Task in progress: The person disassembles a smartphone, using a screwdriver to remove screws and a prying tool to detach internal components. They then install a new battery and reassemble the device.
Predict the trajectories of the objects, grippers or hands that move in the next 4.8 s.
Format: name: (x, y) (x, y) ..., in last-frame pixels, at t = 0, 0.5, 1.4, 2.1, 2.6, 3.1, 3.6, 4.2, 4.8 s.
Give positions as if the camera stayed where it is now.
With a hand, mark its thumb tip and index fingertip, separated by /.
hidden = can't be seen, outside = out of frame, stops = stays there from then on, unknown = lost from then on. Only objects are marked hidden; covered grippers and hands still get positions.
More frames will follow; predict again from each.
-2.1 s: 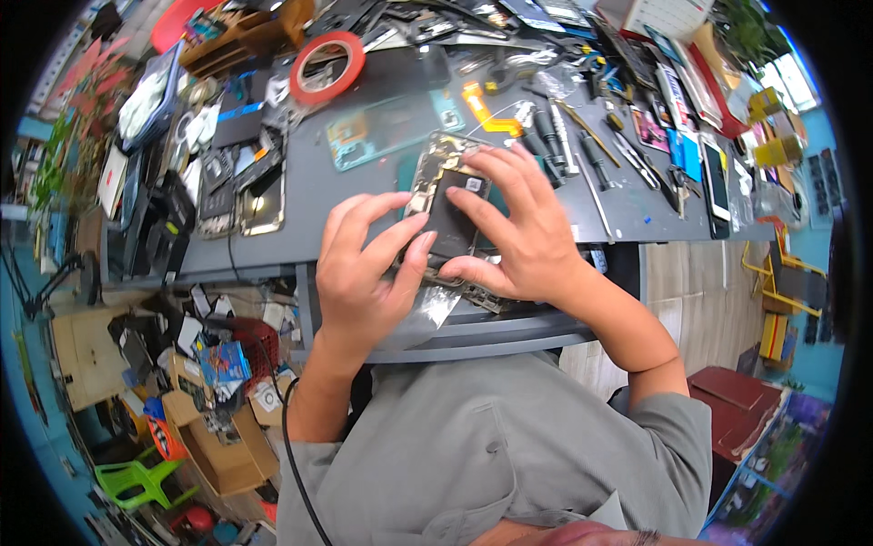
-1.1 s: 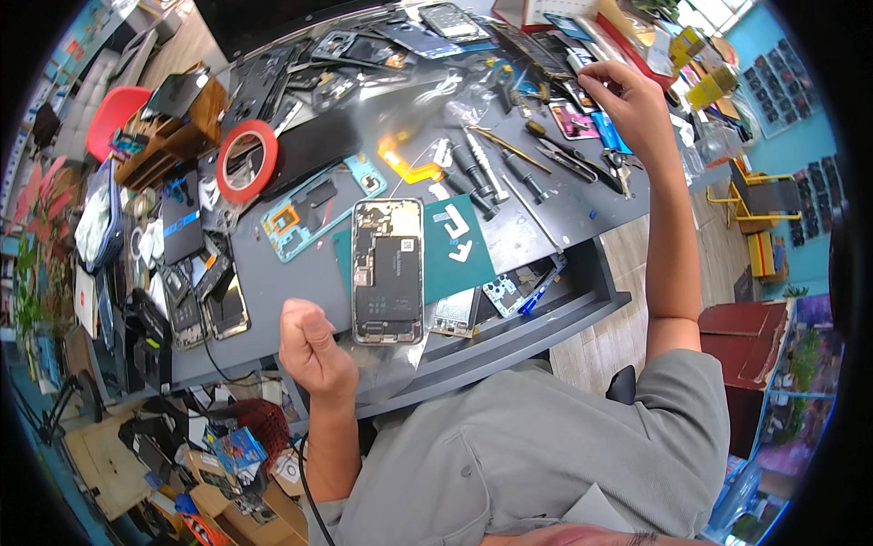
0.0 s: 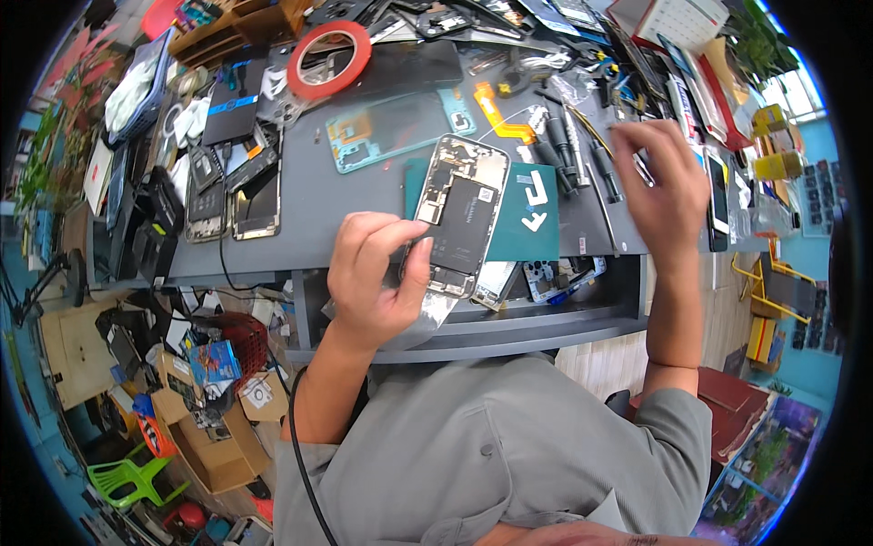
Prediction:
opened smartphone with exposed battery: (457, 216) (461, 222) (468, 220) (460, 215) (468, 212) (496, 209) (493, 227) (484, 230) (480, 230)
small front camera module with flex cable: (593, 148) (463, 156) (462, 160) (460, 157) (478, 153) (487, 142) (455, 176) (459, 202) (464, 201)
left hand: (414, 239)/(414, 225) (431, 247)/(430, 235) (433, 245)/(427, 225) (443, 237)/(392, 185) (464, 233)/(435, 233) (469, 237)/(466, 242) (466, 225)/(458, 175) (477, 240)/(448, 173) (446, 232)/(440, 178)
right hand: (615, 141)/(621, 129) (482, 170)/(483, 159) (486, 178)/(499, 146) (511, 185)/(527, 146) (518, 249)/(534, 217) (530, 246)/(554, 216) (534, 227)/(547, 194) (473, 229)/(480, 205) (481, 224)/(483, 203)

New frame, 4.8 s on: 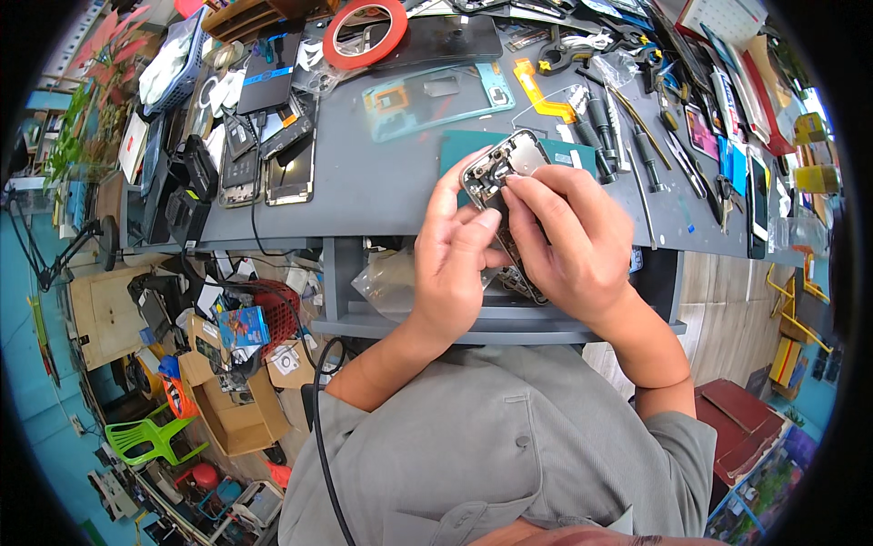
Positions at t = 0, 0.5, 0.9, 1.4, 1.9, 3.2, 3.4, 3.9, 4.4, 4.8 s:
left hand: (479, 207)/(477, 152) (454, 188)/(480, 164) (460, 184)/(490, 171) (462, 185)/(492, 173) (471, 193)/(494, 172) (469, 187)/(492, 177) (474, 186)/(497, 175) (476, 189)/(500, 177) (477, 191)/(498, 182) (486, 192)/(502, 180)

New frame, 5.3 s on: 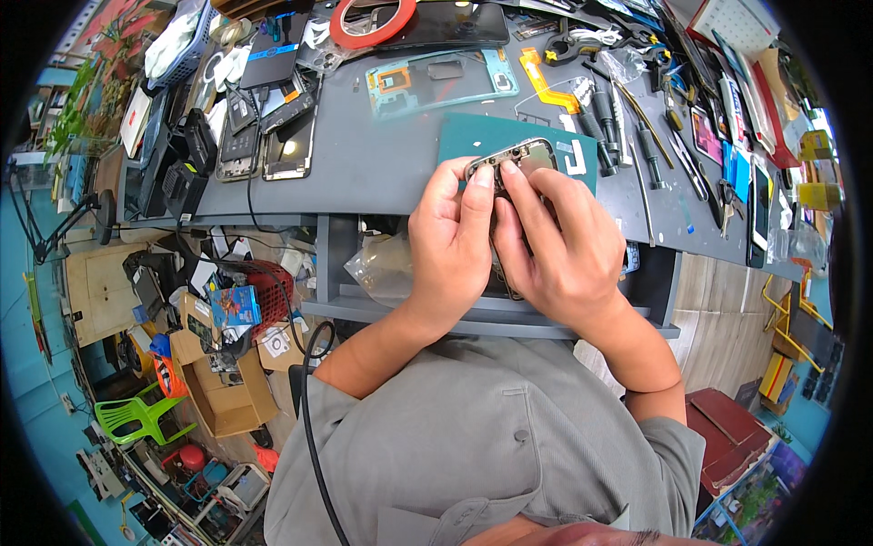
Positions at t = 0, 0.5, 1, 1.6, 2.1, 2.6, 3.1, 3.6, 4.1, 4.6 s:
opened smartphone with exposed battery: (517, 207) (524, 227) (528, 246) (525, 246) (523, 246) (522, 248) (522, 251) (521, 257) stops
small front camera module with flex cable: (501, 165) (502, 160) (517, 168) (516, 168) (517, 170) (518, 172) (518, 174) (519, 181) stops
left hand: (482, 170)/(501, 167) (474, 162)/(494, 152) (500, 197)/(503, 151) (497, 191)/(503, 144) (500, 187)/(504, 143) (499, 192)/(507, 144) (500, 191)/(499, 139) (501, 197)/(505, 152) (502, 207)/(509, 159) (496, 202)/(502, 149)
right hand: (510, 208)/(515, 169) (573, 179)/(577, 130) (550, 190)/(552, 132) (553, 196)/(547, 134) (553, 200)/(547, 134) (552, 199)/(550, 135) (552, 202)/(550, 138) (550, 211)/(550, 145) stops

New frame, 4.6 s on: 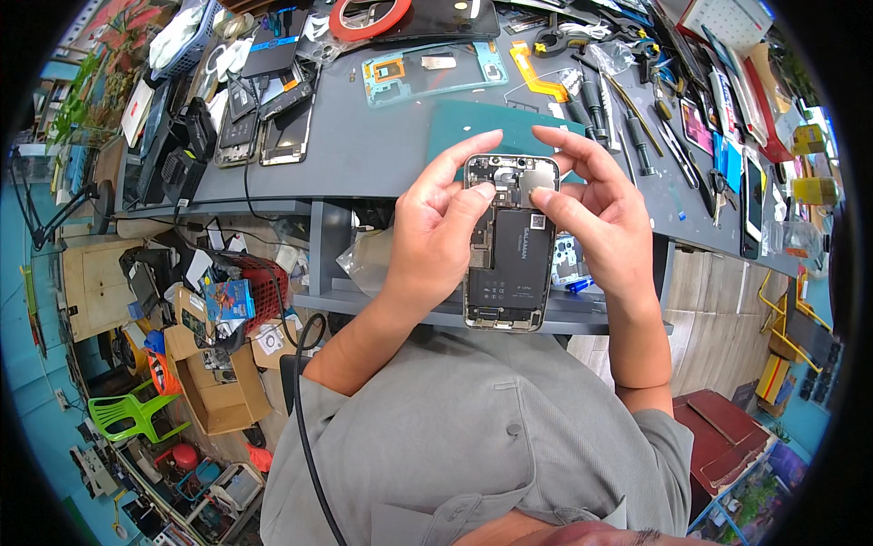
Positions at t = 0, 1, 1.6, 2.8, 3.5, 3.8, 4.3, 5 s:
left hand: (486, 184)/(491, 134) (492, 180)/(489, 130) (502, 182)/(501, 131) (487, 184)/(490, 130) (490, 182)/(492, 131) (489, 183)/(493, 131) (489, 181)/(491, 129) (491, 183)/(479, 122)

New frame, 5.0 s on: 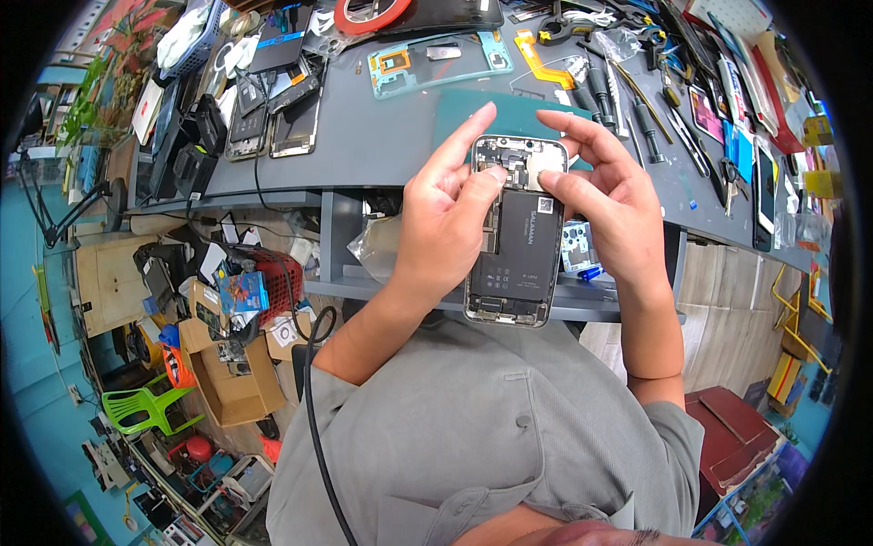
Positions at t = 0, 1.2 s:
left hand: (497, 170)/(484, 110) (494, 170)/(502, 121)

